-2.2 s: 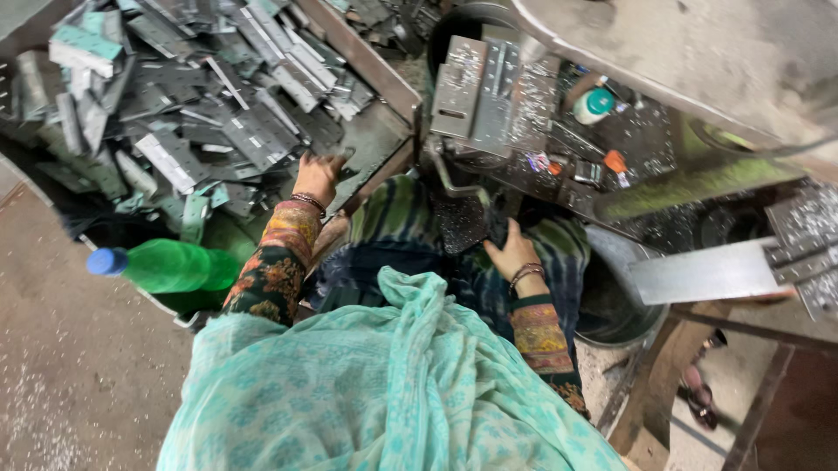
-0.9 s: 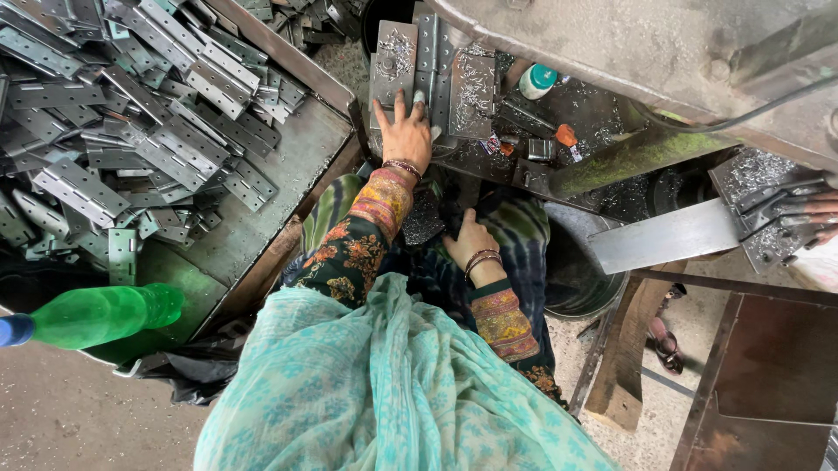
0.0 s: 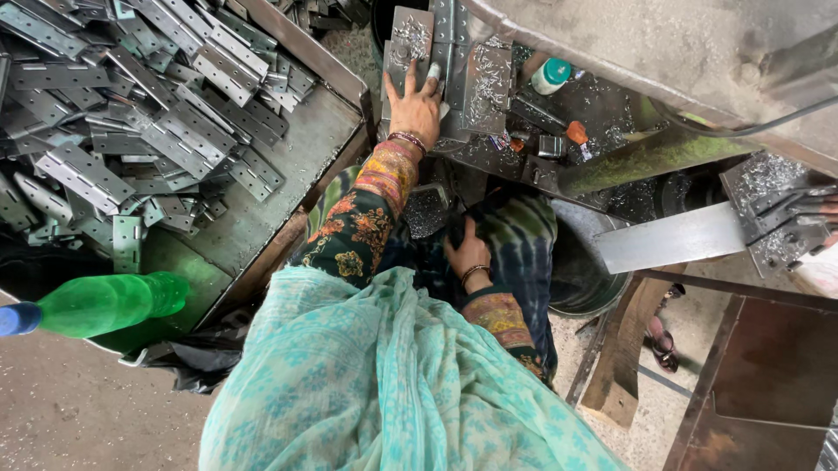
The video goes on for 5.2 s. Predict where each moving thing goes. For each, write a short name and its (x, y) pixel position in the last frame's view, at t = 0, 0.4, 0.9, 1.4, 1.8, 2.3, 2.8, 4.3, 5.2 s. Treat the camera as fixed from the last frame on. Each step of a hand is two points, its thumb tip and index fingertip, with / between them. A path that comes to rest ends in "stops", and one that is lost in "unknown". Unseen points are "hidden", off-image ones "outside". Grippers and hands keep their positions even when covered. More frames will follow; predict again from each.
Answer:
steel hinge: (446, 73) (452, 63) (451, 51) (457, 30) (456, 29) (441, 111) (466, 148) (446, 88) (445, 78)
left hand: (431, 111)/(440, 86) (431, 109)/(435, 94) (435, 88)/(443, 64) (445, 60)/(448, 46) (441, 70)/(443, 58) (432, 152)/(430, 123) (433, 139)/(444, 125) (438, 123)/(434, 115) (439, 119)/(435, 97)
right hand: (446, 237)/(470, 211) (454, 233)/(479, 205) (446, 235)/(472, 213) (453, 230)/(477, 205) (447, 234)/(472, 209) (453, 231)/(479, 199) (479, 180)/(496, 156) (447, 230)/(466, 204) (449, 234)/(471, 204)

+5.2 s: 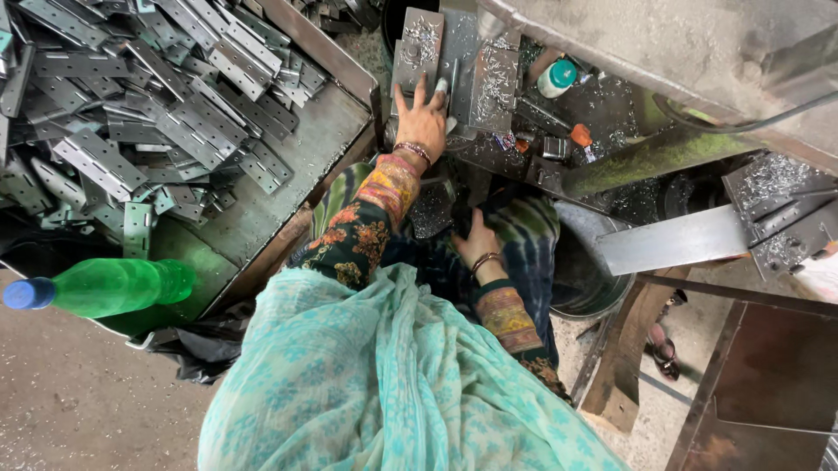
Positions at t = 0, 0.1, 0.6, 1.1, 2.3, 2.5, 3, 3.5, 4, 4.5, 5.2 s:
metal crank lever with black grip: (457, 196) (459, 194) (458, 197) (456, 203) (461, 191) (455, 197) (462, 196) (452, 197) (434, 176) stops
steel hinge: (453, 81) (454, 78) (458, 67) (456, 66) (456, 51) (458, 47) (462, 43) (461, 34) stops
steel hinge: (263, 166) (263, 166) (263, 166) (263, 166) (263, 166) (263, 166) (263, 166) (263, 166) (263, 166) (256, 172) (243, 170)
left hand: (446, 120)/(443, 99) (439, 120)/(442, 101) (441, 111)/(444, 91) (443, 115)/(448, 95) (448, 97)/(441, 92) (447, 93)/(445, 82) (440, 94)/(445, 81) (445, 81)/(447, 74) (329, 158)/(319, 133) (285, 196)/(277, 189) (252, 206)/(228, 181)

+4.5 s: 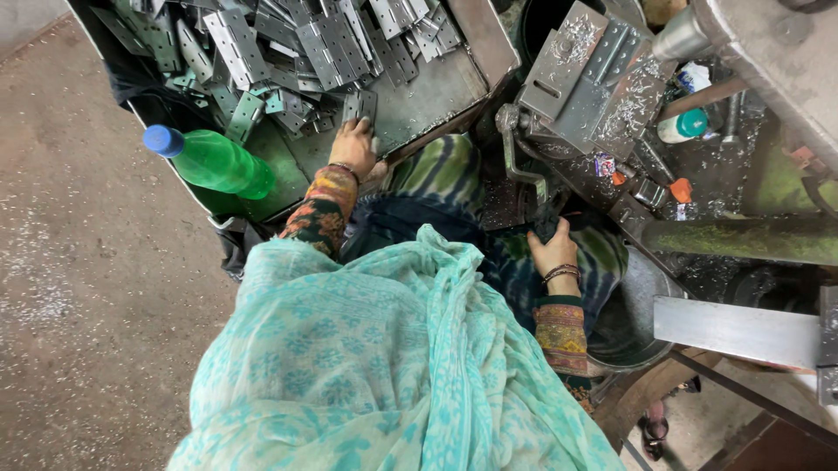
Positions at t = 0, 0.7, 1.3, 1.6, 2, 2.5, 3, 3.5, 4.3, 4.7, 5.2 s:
metal crank lever with black grip: (528, 178) (530, 180) (533, 179) (537, 184) (551, 190) (576, 195) (576, 195) (557, 205) (554, 207) (570, 193) (561, 205)
steel hinge: (359, 110) (347, 104) (394, 97) (364, 81) (493, 76) (603, 90) (590, 93) (599, 85) (601, 85) (607, 73) (608, 69)
left hand: (377, 142)/(371, 133) (344, 139)/(333, 108) (386, 112)/(393, 84) (379, 102)/(362, 72) (479, 67)/(479, 24) (581, 137)/(614, 119) (569, 139)/(575, 122) (578, 131)/(580, 122) (583, 111)/(578, 108) (579, 106)/(580, 97) (581, 109)/(582, 98)

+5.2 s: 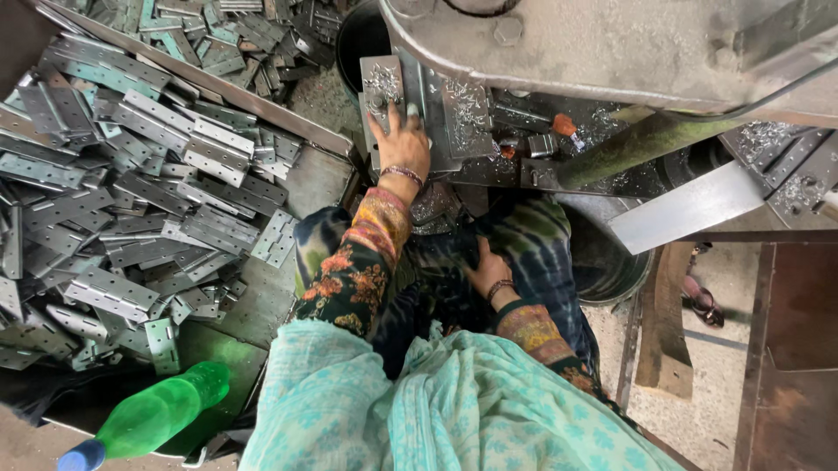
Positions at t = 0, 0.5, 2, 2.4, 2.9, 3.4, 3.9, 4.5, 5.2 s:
metal crank lever with black grip: (465, 230) (465, 233) (446, 212) (446, 212) (446, 212) (466, 233) (459, 221) (461, 221) (461, 229)
steel hinge: (422, 92) (428, 90) (473, 150) (431, 152) (435, 131) (431, 121) (425, 109) (426, 94) (426, 89)
left hand: (423, 141)/(419, 127) (428, 129)/(422, 111) (445, 153)/(449, 140) (409, 130)/(404, 100) (450, 172)/(429, 160) (433, 154)/(428, 145) (422, 142)/(421, 128) (426, 132)/(421, 127) (430, 147)/(426, 133)
right hand: (463, 266)/(480, 233) (460, 265)/(480, 238) (484, 195)/(498, 170) (462, 177)/(457, 157) (464, 212)/(466, 184) (466, 265)/(480, 230) (474, 265)/(487, 229) (474, 261)/(487, 226) (465, 261)/(482, 229)

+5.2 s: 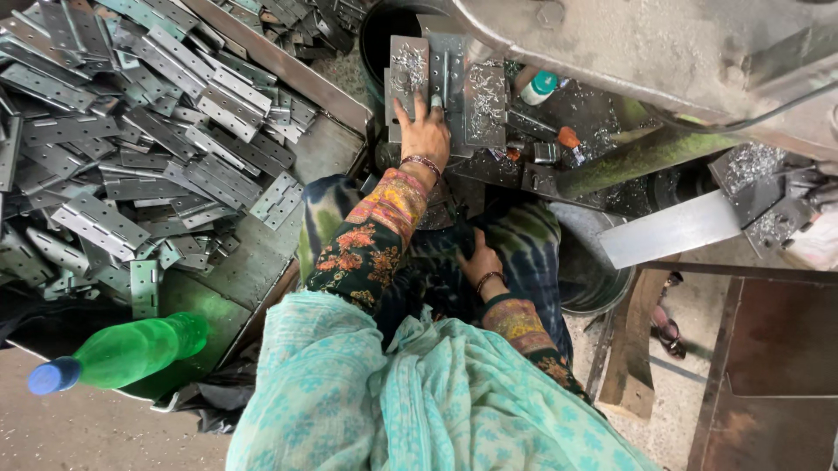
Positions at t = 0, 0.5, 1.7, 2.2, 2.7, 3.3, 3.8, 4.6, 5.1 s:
metal crank lever with black grip: (460, 220) (462, 219) (438, 211) (428, 206) (429, 207) (444, 208) (461, 215) (455, 227) (454, 219)
steel hinge: (446, 81) (446, 76) (434, 74) (434, 74) (434, 74) (434, 74) (434, 74) (438, 60) (434, 49)
steel hinge: (276, 200) (276, 200) (276, 200) (268, 198) (275, 195) (272, 166) (434, 125) (437, 113) (435, 103)
left hand: (443, 136)/(439, 124) (445, 135)/(440, 127) (336, 110)/(320, 84) (279, 202)/(270, 183) (291, 214)/(276, 193) (270, 173)/(240, 149) (439, 171)/(444, 145) (446, 141)/(437, 124) (427, 143)/(429, 123)

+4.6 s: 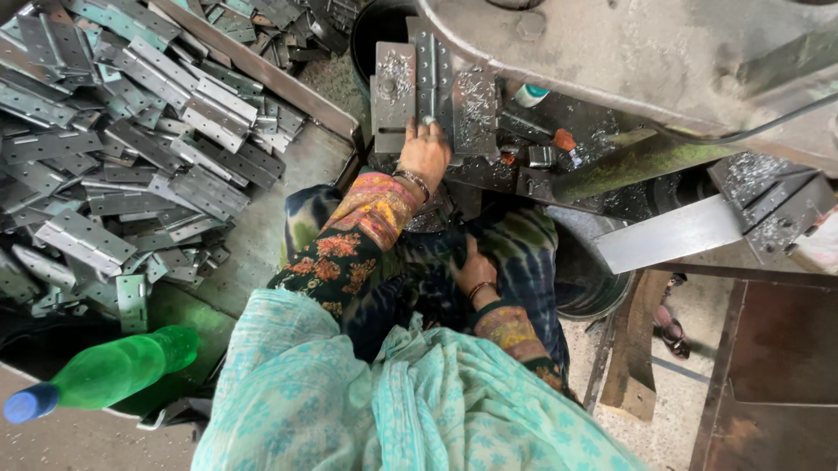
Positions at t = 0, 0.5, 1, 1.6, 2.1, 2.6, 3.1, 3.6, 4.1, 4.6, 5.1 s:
metal crank lever with black grip: (456, 229) (454, 221) (451, 224) (450, 223) (453, 225) (454, 210) (460, 213) (440, 201) (440, 201) (444, 198) (456, 228)
steel hinge: (433, 59) (428, 49) (429, 34) hidden hidden hidden hidden hidden hidden hidden hidden
steel hinge: (435, 113) (430, 103) (432, 89) (429, 79) (433, 76) (432, 71) (436, 130) (455, 149) (436, 148) (431, 119) (437, 115)
left hand: (444, 141)/(435, 124) (425, 145)/(426, 124) (428, 137)/(427, 121) (425, 135)/(425, 119) (425, 129)/(426, 109) (425, 123)/(422, 105) (430, 156)/(423, 141) (427, 149)/(429, 134) (418, 140)/(417, 107) (431, 156)/(424, 142) (429, 152)/(427, 140)
right hand: (447, 260)/(468, 233) (459, 261)/(477, 230) (450, 260)/(471, 231) (448, 259)/(468, 233) (449, 260)/(470, 232) (453, 254)/(473, 225) (457, 250)/(478, 219) (474, 201)/(489, 175) (452, 177)/(453, 143) (453, 216)/(459, 183) (453, 261)/(470, 231)

